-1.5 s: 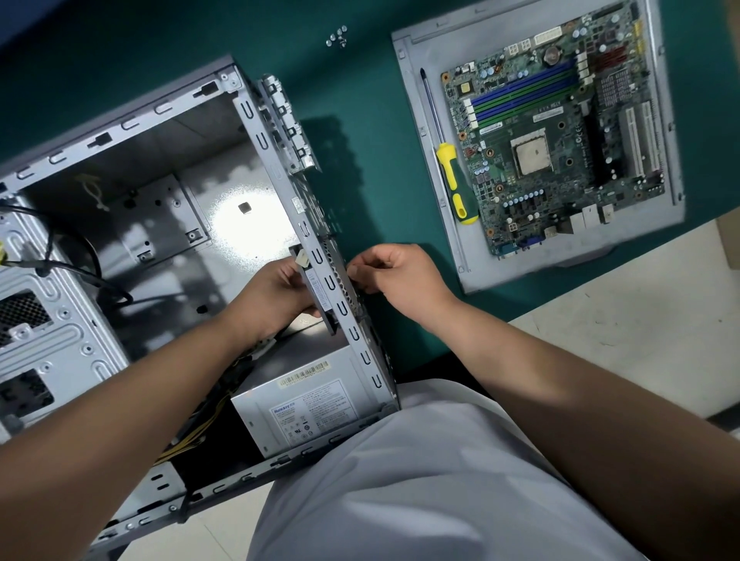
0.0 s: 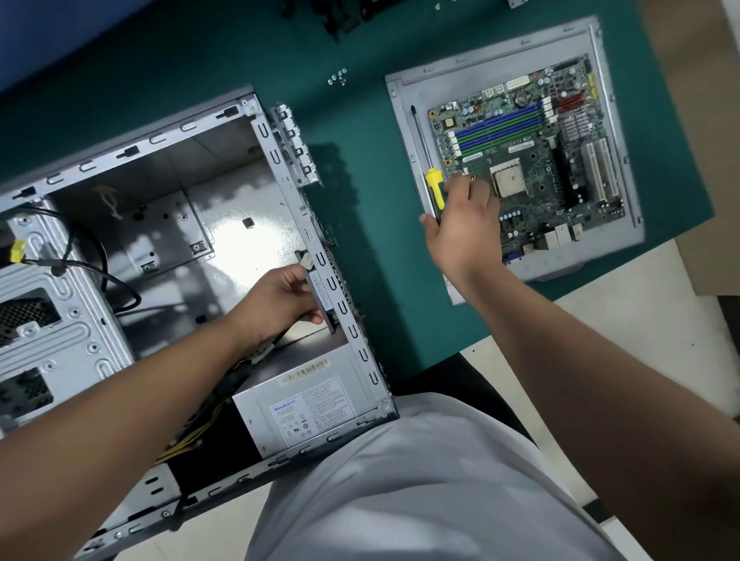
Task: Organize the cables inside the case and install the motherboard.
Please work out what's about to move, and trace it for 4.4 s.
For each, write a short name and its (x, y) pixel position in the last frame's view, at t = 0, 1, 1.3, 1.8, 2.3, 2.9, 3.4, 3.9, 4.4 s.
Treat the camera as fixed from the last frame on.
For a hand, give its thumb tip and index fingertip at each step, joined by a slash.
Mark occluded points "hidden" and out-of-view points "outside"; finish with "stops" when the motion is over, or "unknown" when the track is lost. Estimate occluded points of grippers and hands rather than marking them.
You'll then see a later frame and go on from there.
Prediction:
yellow and green screwdriver: (435, 180) (420, 184) (444, 198) (425, 247) (424, 252) (422, 247) (421, 246) (418, 243) (416, 241)
right hand: (432, 218)/(453, 195) (414, 189)/(425, 136) (456, 202)/(496, 154) (442, 237)/(474, 202) (440, 244)/(471, 215) (470, 209)/(460, 226) (463, 195)/(455, 223) (467, 194)/(455, 215) (458, 188)/(456, 216)

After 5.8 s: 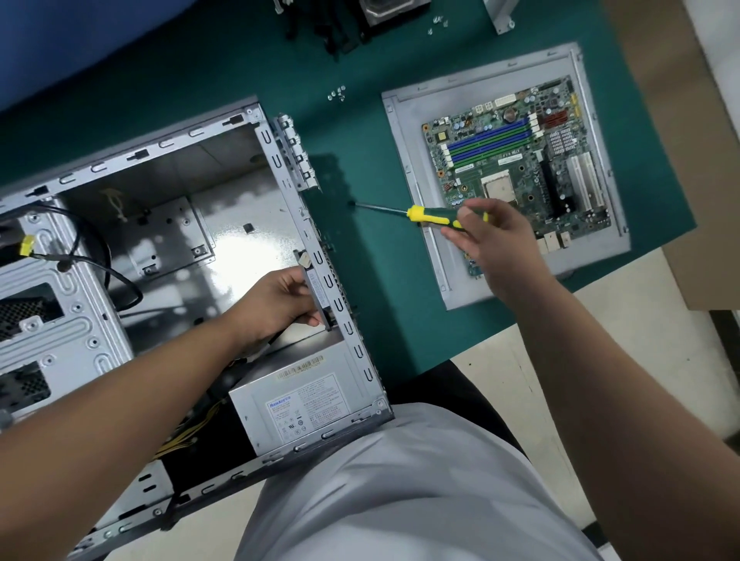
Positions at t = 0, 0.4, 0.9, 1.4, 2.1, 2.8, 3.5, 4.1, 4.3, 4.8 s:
yellow and green screwdriver: (419, 214) (382, 224) stops
small screw: hidden hidden hidden hidden hidden hidden (354, 291) (351, 306) stops
left hand: (319, 310)/(326, 304) (323, 307)/(329, 301) (320, 310)/(326, 303) (326, 309)/(331, 293) (325, 307)/(332, 285) (319, 307)/(326, 299) (319, 308)/(328, 301) (328, 315)/(339, 306) (329, 315)/(339, 307) (326, 317)/(341, 301)
right hand: (459, 214)/(462, 214) (404, 256)/(411, 235) (391, 228)/(400, 211) (350, 99)/(348, 97) (355, 99)/(349, 98) (371, 143)/(374, 145) (359, 290)/(355, 284) (350, 304)/(349, 300) stops

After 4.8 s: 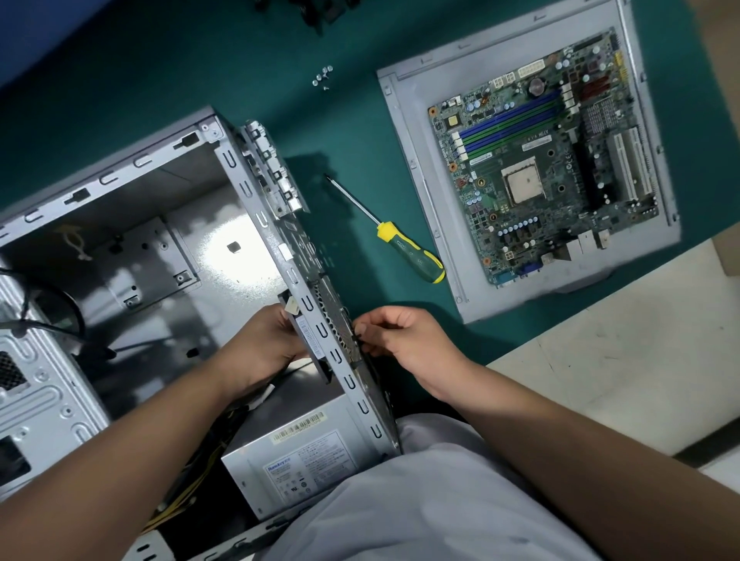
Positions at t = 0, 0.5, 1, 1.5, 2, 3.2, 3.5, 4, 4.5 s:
yellow and green screwdriver: (388, 231) (388, 231) (388, 231) (388, 231) (388, 231) (389, 232) (388, 232) (413, 236) (436, 233)
right hand: (354, 331)/(354, 331) (353, 331)/(355, 330) (355, 331)/(354, 328) (355, 333)/(356, 329) (356, 333)/(355, 328) (394, 263)/(412, 230) (405, 261)/(413, 234) (403, 236)/(424, 184) (447, 222)/(497, 157)

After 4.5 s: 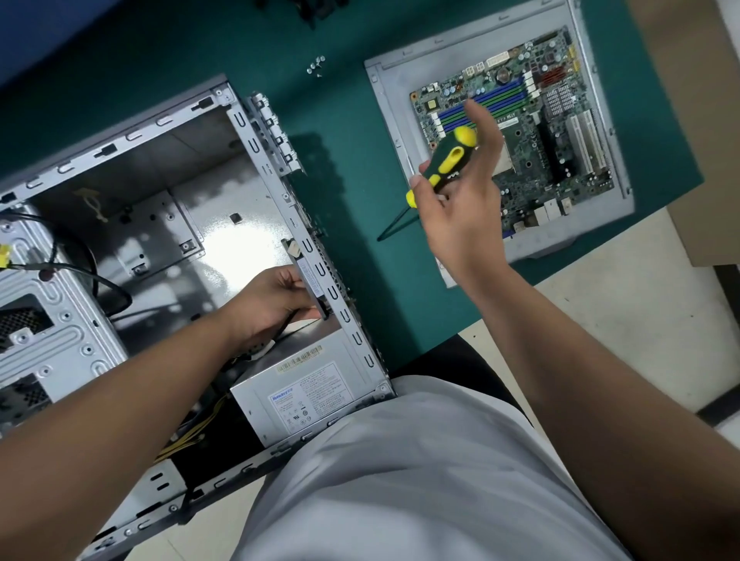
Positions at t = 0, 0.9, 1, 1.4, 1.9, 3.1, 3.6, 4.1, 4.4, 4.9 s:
yellow and green screwdriver: (420, 194) (418, 245) (418, 245) (419, 246) (421, 249) (416, 240) (419, 247) (418, 244) (418, 245) (422, 254)
right hand: (428, 181)/(468, 122) (429, 224)/(463, 197) (430, 225)/(464, 197) (430, 228)/(465, 200) (431, 231)/(465, 203) (447, 192)/(442, 199) (451, 194)/(447, 228) (451, 185)/(453, 227) (450, 202)/(441, 221) (444, 201)/(449, 233)

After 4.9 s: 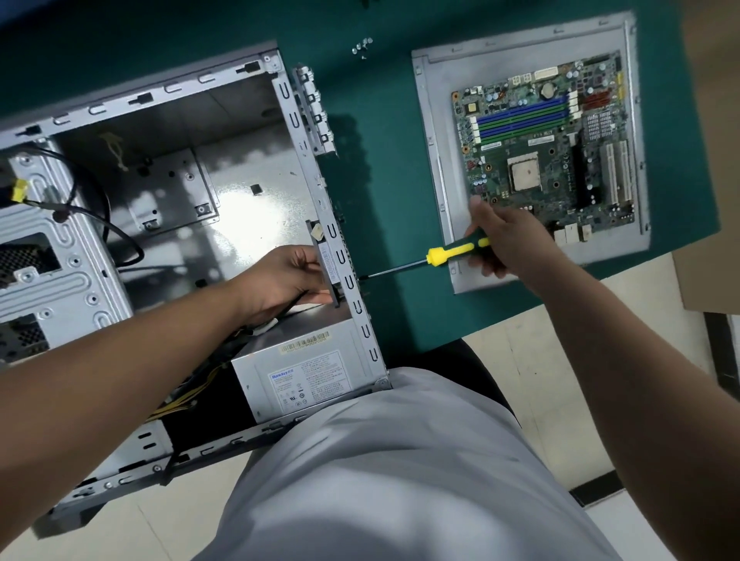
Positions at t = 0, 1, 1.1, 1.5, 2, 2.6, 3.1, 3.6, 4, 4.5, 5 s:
left hand: (333, 292)/(348, 280) (328, 293)/(340, 282) (326, 291)/(340, 282) (331, 284)/(333, 278) (326, 281)/(303, 287) (328, 281)/(307, 284) stops
right hand: (469, 207)/(467, 239) (483, 220)/(465, 241) (487, 225)/(468, 231) (489, 222)/(475, 239) (489, 222)/(470, 223) (476, 204)/(469, 236) (481, 193)/(473, 236) (476, 191)/(480, 241) (473, 199)/(475, 240) (477, 195)/(469, 232) (476, 193)/(461, 226)

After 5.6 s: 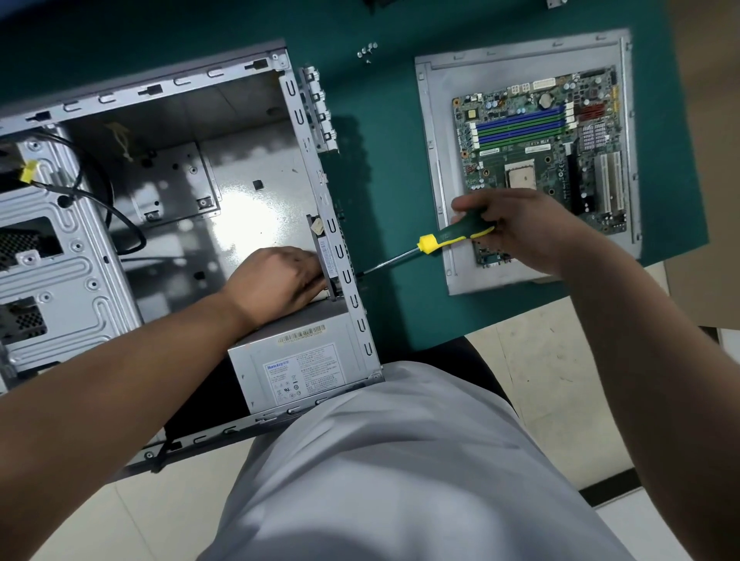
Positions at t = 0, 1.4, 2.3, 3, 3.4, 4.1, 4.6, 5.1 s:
yellow and green screwdriver: (428, 243) (428, 245) (426, 238) (435, 258) (485, 194) (453, 217) (444, 251) (444, 251)
black fan cable with connector: hidden hidden hidden hidden (311, 282) (302, 301) (325, 299) (330, 320)
left hand: (325, 277)/(310, 280) (325, 277)/(306, 281) (325, 276)/(305, 282) (329, 275)/(317, 279) (310, 290)/(315, 278) (312, 322)/(318, 314) (325, 306)/(324, 315) (310, 315)/(325, 308)
right hand: (484, 213)/(462, 208) (482, 212)/(464, 212) (481, 198)/(464, 214) (474, 226)/(464, 246) (499, 234)/(495, 223) (452, 253)/(472, 233) (325, 300)/(317, 272) (344, 324)/(333, 315)

